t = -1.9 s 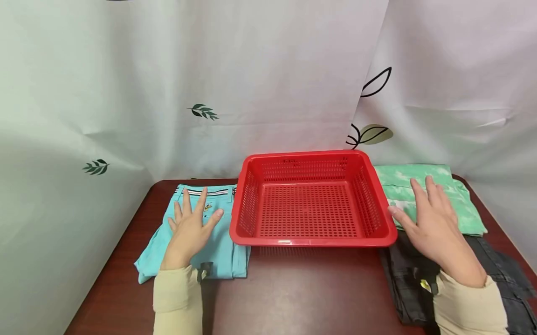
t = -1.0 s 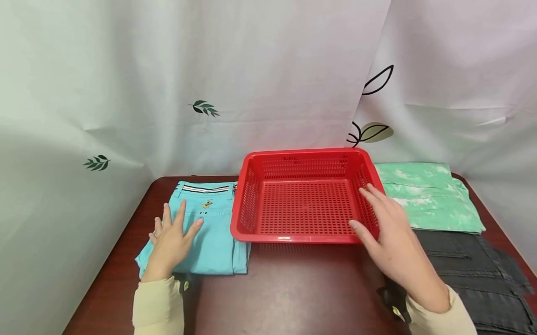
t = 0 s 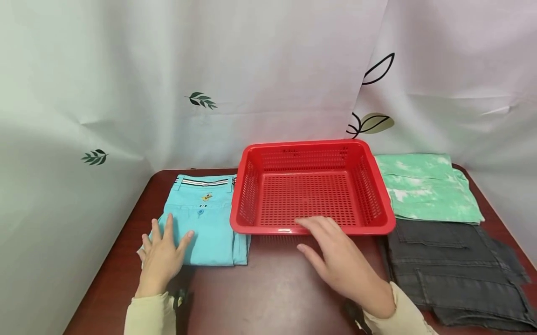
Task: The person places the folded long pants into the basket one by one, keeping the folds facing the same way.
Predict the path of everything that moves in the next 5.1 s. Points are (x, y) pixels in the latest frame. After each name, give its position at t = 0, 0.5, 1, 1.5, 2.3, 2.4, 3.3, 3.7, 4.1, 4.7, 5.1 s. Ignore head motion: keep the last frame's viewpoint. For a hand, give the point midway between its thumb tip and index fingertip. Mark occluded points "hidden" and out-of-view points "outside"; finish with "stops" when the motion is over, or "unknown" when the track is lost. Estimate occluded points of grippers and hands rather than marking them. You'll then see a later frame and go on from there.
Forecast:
folded turquoise pants: (200, 221) (200, 221) (200, 221) (200, 221) (198, 225) (198, 226) (189, 229) stops
left hand: (173, 224) (179, 236) (185, 242) (186, 247) (184, 251) (183, 252) (168, 253) (158, 257) (158, 263) (157, 255) (148, 251)
right hand: (292, 238) (273, 256) (256, 258) (246, 253) (229, 262) (228, 264) (219, 267) (220, 251) (217, 246) (219, 251) (219, 251)

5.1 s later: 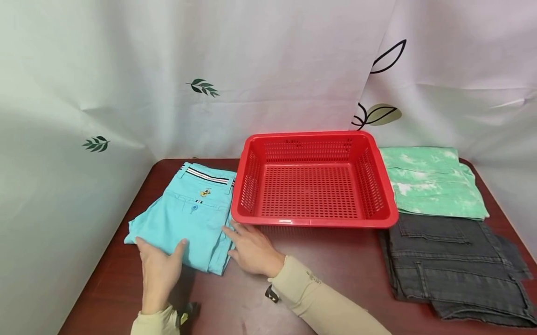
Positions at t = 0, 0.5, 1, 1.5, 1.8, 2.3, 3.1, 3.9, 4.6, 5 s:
folded turquoise pants: (189, 217) (188, 216) (187, 216) (183, 218) (174, 222) (166, 226) (156, 228) (142, 227) (121, 230) (119, 230)
left hand: (150, 239) (161, 237) (161, 232) (153, 230) (143, 230) (132, 232) (119, 231) (103, 229) (67, 235) (65, 236)
right hand: (220, 241) (220, 241) (220, 242) (221, 235) (220, 232) (219, 225) (216, 223) (212, 221) (212, 217) (210, 217)

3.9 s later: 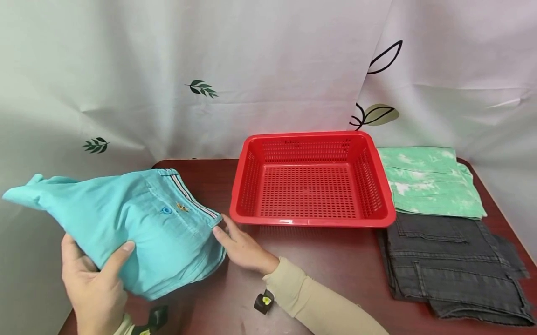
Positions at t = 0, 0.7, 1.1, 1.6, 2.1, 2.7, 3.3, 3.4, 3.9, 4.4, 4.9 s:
folded turquoise pants: (141, 228) (120, 231) (118, 231) (118, 234) (126, 229) (150, 222) (173, 210) (176, 208) (200, 191) (223, 178) (242, 168)
left hand: (102, 231) (66, 237) (64, 237) (61, 234) (71, 233) (94, 223) (121, 213) (125, 210) (151, 196) (166, 178) (186, 168)
right hand: (211, 222) (211, 218) (209, 218) (206, 223) (217, 217) (232, 211) (245, 196) (247, 194) (267, 178) (285, 168) (300, 162)

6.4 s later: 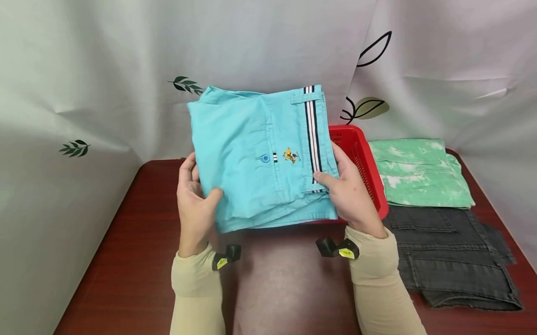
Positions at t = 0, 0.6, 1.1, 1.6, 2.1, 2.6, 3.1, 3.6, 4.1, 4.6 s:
folded turquoise pants: (260, 157) (272, 156) (277, 157) (282, 160) (285, 163) (287, 165) (289, 168) (289, 168) stops
left hand: (201, 171) (212, 167) (219, 165) (229, 165) (236, 166) (244, 166) (250, 168) (252, 170) (255, 172) (256, 175)
right hand: (315, 152) (324, 150) (326, 151) (326, 152) (325, 154) (325, 156) (325, 159) (324, 161) (323, 163) (316, 175)

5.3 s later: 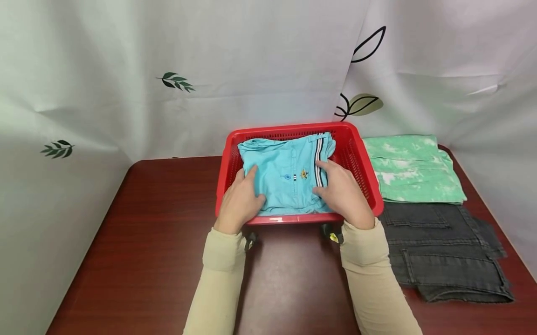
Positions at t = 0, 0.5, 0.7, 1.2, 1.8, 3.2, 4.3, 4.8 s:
left hand: (256, 182) (260, 182) (265, 187) (269, 197) (267, 200) (270, 188) (318, 202) (362, 214)
right hand: (313, 176) (318, 174) (312, 183) (304, 195) (303, 196) (308, 177) (367, 204) (402, 230)

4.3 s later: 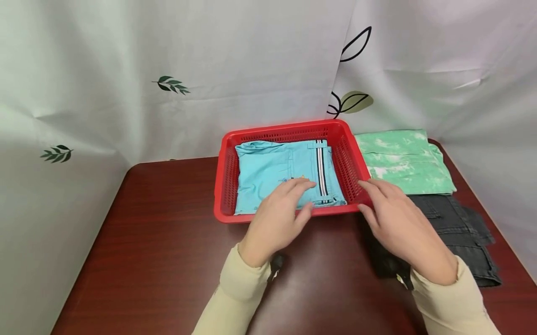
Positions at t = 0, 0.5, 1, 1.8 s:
left hand: (312, 196) (354, 206) (393, 223) (405, 228)
right hand: (359, 197) (394, 221) (441, 237) (491, 262)

